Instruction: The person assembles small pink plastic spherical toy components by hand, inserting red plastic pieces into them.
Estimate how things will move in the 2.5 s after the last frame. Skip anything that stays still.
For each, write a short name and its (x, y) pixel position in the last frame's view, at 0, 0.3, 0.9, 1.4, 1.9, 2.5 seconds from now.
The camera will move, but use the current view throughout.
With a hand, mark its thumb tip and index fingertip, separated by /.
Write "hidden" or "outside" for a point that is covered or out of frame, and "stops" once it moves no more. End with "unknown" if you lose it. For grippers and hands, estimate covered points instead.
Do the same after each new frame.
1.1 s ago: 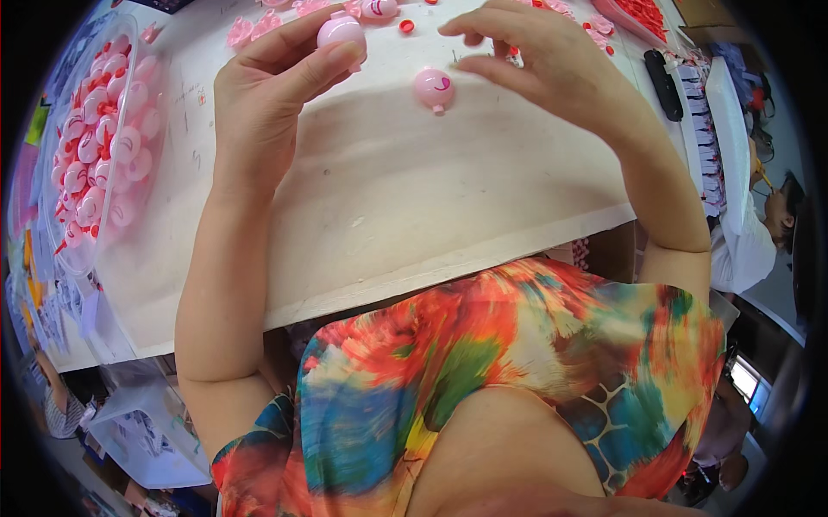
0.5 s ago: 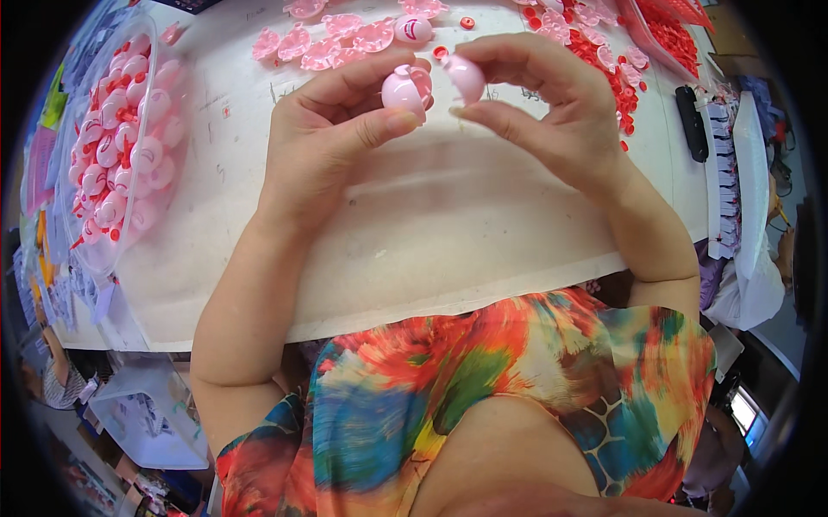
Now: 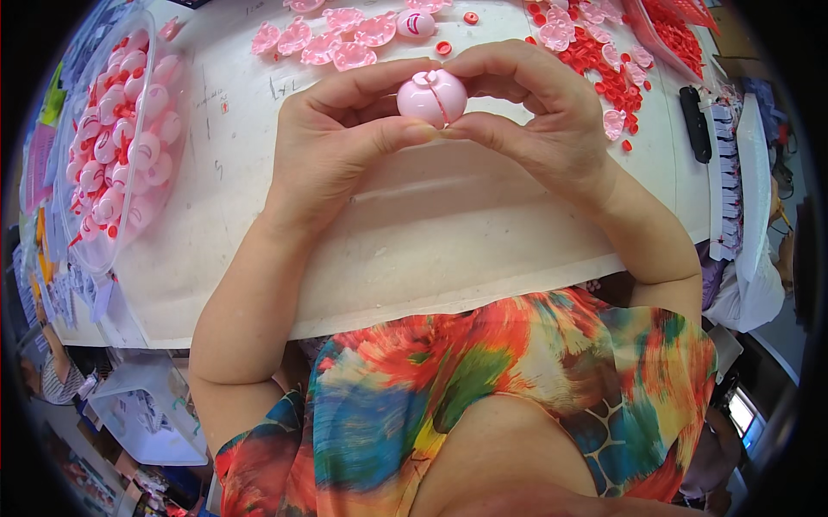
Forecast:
pink plastic half-sphere shell: (419, 101) (418, 104) (419, 102) (422, 129) (392, 102) (415, 114)
pink half-sphere shell with printed eye: (449, 97) (447, 103) (443, 101) (445, 131) (413, 102) (435, 109)
left hand: (428, 126)/(424, 67) (432, 130)/(427, 66) (420, 119)/(416, 78) (423, 137)/(424, 98) (393, 106)/(395, 71) (417, 114)/(420, 77)
right hand: (457, 122)/(455, 64) (458, 125)/(454, 76) (461, 120)/(452, 87) (461, 144)/(461, 114) (608, 51)/(607, 42) (483, 23)/(487, 17)

